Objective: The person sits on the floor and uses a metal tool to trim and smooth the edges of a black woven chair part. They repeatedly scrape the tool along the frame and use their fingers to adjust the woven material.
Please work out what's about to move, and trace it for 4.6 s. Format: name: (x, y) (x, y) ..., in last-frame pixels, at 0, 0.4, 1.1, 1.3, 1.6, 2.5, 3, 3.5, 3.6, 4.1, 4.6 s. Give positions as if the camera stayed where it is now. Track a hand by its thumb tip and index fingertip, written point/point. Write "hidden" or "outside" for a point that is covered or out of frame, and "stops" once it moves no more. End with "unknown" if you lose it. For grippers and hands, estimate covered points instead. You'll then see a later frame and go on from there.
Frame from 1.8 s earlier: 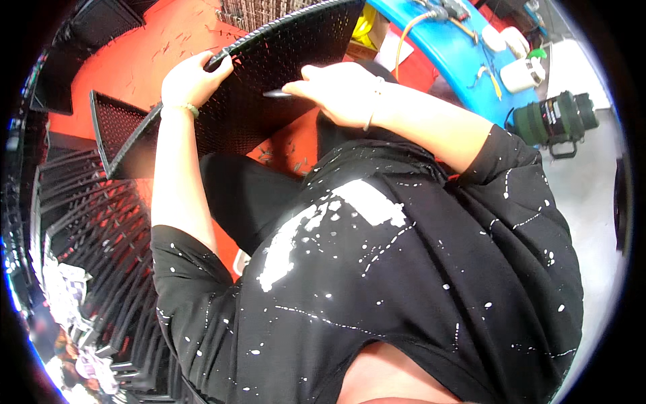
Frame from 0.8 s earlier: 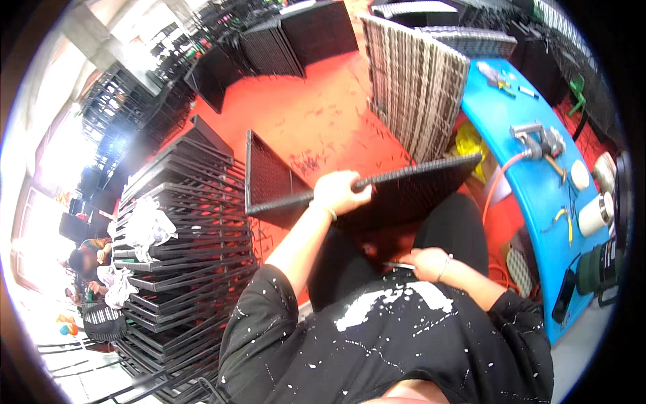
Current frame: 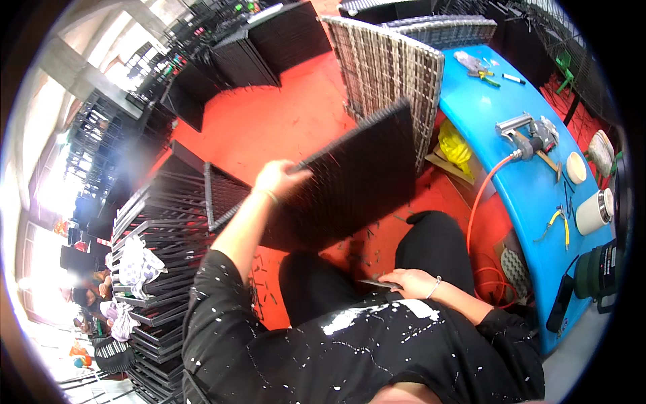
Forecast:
black woven L-shaped chair panel: (328, 192) (276, 155) (275, 168) (275, 218) (276, 231) (312, 223) (311, 232) (324, 254) (325, 257) (319, 265) (313, 273)
pointed metal blade tool: (384, 284) (380, 279) (375, 239) (366, 170) (303, 166) (407, 201) (396, 201) (398, 214) (398, 214) (366, 260) (342, 273)
left hand: (308, 174)/(295, 171) (223, 122)/(224, 131) (249, 180)/(257, 181) (273, 230)/(282, 225) (290, 228)/(301, 221) (335, 287)/(339, 275) (291, 283)/(278, 266) (315, 294)/(296, 264) (320, 297)/(300, 265) (320, 294)/(304, 271) (317, 298)/(304, 275)
right hand: (392, 292)/(381, 281) (396, 288)/(382, 276) (393, 256)/(384, 238) (377, 193)/(374, 175) (309, 169)/(299, 161) (419, 210)/(414, 200) (409, 205)/(403, 196) (412, 216)/(408, 207) (411, 215)/(408, 206) (381, 255)/(363, 242) (364, 261)/(341, 269)

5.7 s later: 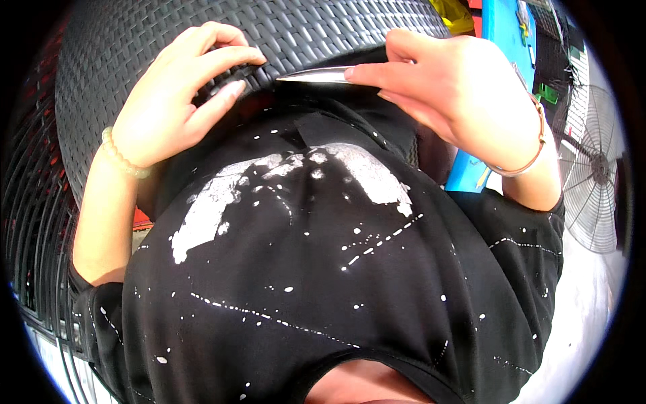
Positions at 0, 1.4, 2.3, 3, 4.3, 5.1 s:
black woven L-shaped chair panel: (247, 18) (235, 4) outside outside (191, 14) (209, 20)
pointed metal blade tool: (331, 75) (312, 60) (311, 72) (299, 72) (285, 78) (286, 65)
left hand: (227, 86)/(252, 58) (227, 80)/(250, 64) (240, 95)/(255, 68) (244, 92)/(258, 64) (232, 90)/(242, 67) (176, 105)/(190, 49)
right hand: (397, 91)/(364, 74) (397, 72)/(382, 61) (382, 85)/(377, 67) (357, 70)/(354, 57) (328, 81)/(310, 71) (321, 71)/(304, 59)

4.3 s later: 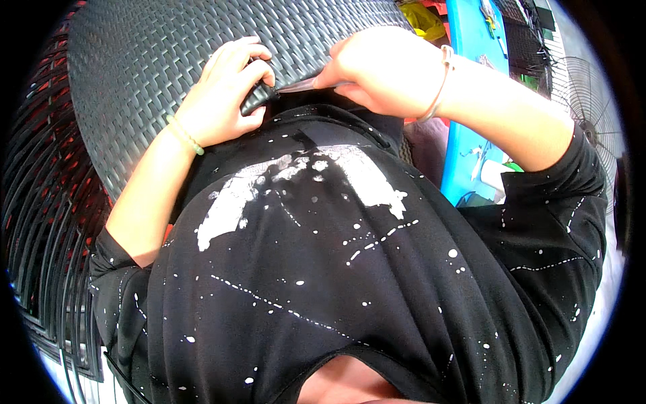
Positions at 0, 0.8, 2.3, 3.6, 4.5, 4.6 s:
black woven L-shaped chair panel: (212, 28) (228, 34) (228, 15) (230, 14) (231, 7) (230, 6)
pointed metal blade tool: (305, 85) (305, 73) (316, 79) (310, 70) (302, 91) (298, 92)
left hand: (255, 99)/(264, 76) (201, 114)/(213, 61) (197, 109)/(210, 54) (216, 103)/(209, 52) (232, 92)/(241, 60) (233, 92)/(242, 60)
right hand: (344, 85)/(327, 78) (337, 77)/(320, 67) (334, 99)/(319, 83) (338, 83)/(321, 74) (313, 108)/(315, 93) (308, 110)/(313, 101)

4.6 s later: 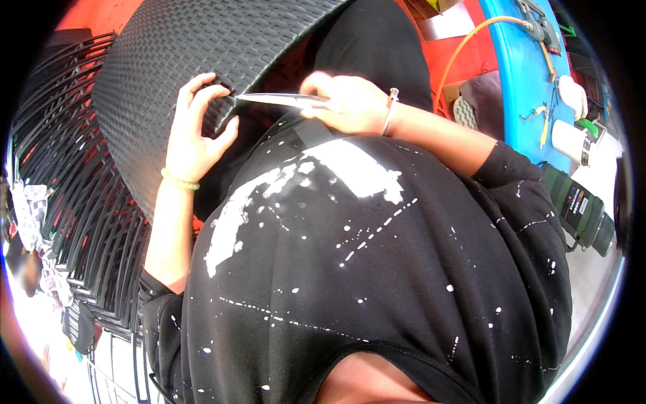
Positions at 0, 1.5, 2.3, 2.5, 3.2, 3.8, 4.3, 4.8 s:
black woven L-shaped chair panel: (192, 53) (181, 42) (190, 55) (190, 57) (188, 84) (183, 88) (169, 39) (114, 10)
pointed metal blade tool: (291, 100) (277, 62) (273, 17) outside (242, 68) (230, 55) outside outside
left hand: (230, 121)/(224, 92) (238, 104)/(225, 63) (223, 115)/(205, 80) (207, 140)/(187, 112) (203, 124)/(232, 114) (203, 125)/(230, 109) (160, 124)/(182, 105) (84, 140)/(99, 124)
right hand: (304, 115)/(311, 103) (289, 82)/(302, 80) (283, 37)/(277, 12) (309, 21)/outside (253, 95)/(247, 63) (248, 85)/(246, 57) (299, 0)/outside outside

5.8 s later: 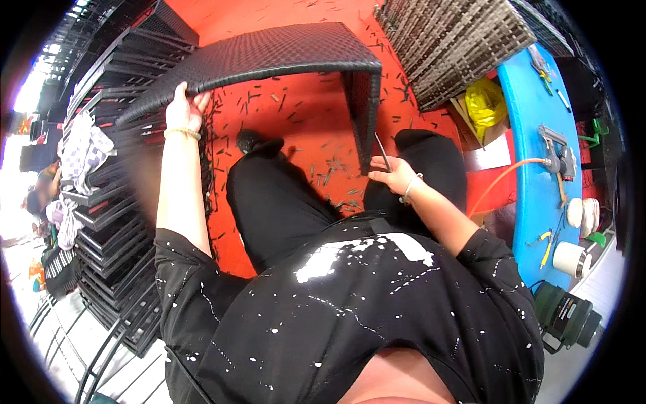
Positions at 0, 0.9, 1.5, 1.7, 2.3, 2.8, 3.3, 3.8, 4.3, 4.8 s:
black woven L-shaped chair panel: (278, 56) (357, 72) (348, 94) (375, 110) (396, 125) (382, 146) (370, 144) (391, 137) (394, 144) (395, 138)
pointed metal blade tool: (384, 155) (455, 141) (456, 147) (457, 147) (501, 107) (454, 119) (440, 117) (442, 101) (441, 105) (444, 98)
left hand: (185, 82)/(191, 84) outside (342, 46)/(332, 33) (357, 80)/(345, 62) (328, 108)/(315, 93) (325, 160)/(321, 144) (313, 156)/(309, 138) (386, 133)/(399, 115) (396, 135)/(384, 120) (390, 122)/(381, 103)
right hand: (369, 175)/(372, 160) (433, 157)/(431, 144) (435, 162)/(434, 152) (436, 162)/(433, 153) (494, 110)/(495, 101) (457, 134)/(466, 132) (444, 128)/(454, 129) (449, 115)/(461, 119) (450, 120)/(459, 123) (450, 112)/(459, 110)

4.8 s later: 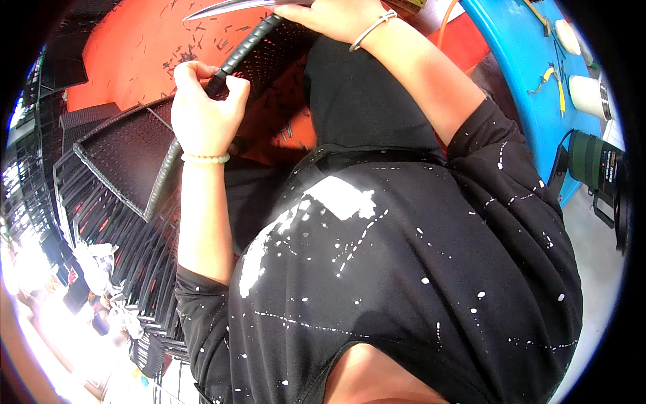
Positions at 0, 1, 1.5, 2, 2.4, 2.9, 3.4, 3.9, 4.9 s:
black woven L-shaped chair panel: (242, 91) (238, 101) (230, 110) (245, 95) (258, 105) (257, 114) (262, 120) (254, 125) (247, 126)
pointed metal blade tool: (252, 3) (296, 64) (284, 35) (278, 20) (291, 53) (285, 66) (307, 70) (305, 67) (328, 54)
left hand: (232, 76)/(206, 71) (246, 90)/(232, 83) (253, 93)/(239, 83) (269, 112)/(249, 101) (284, 136)/(263, 121) (299, 142)/(278, 127) (286, 162)/(268, 142) (285, 163)/(267, 141) (283, 154)/(265, 134)
right hand: (275, 8)/outside (317, 69)/(308, 52) (311, 40)/(290, 20) (304, 12)/(280, 18) (316, 30)/(297, 45) (298, 30)/(285, 50) (320, 28)/(305, 42) (330, 12)/(309, 30) (352, 14)/(325, 31)

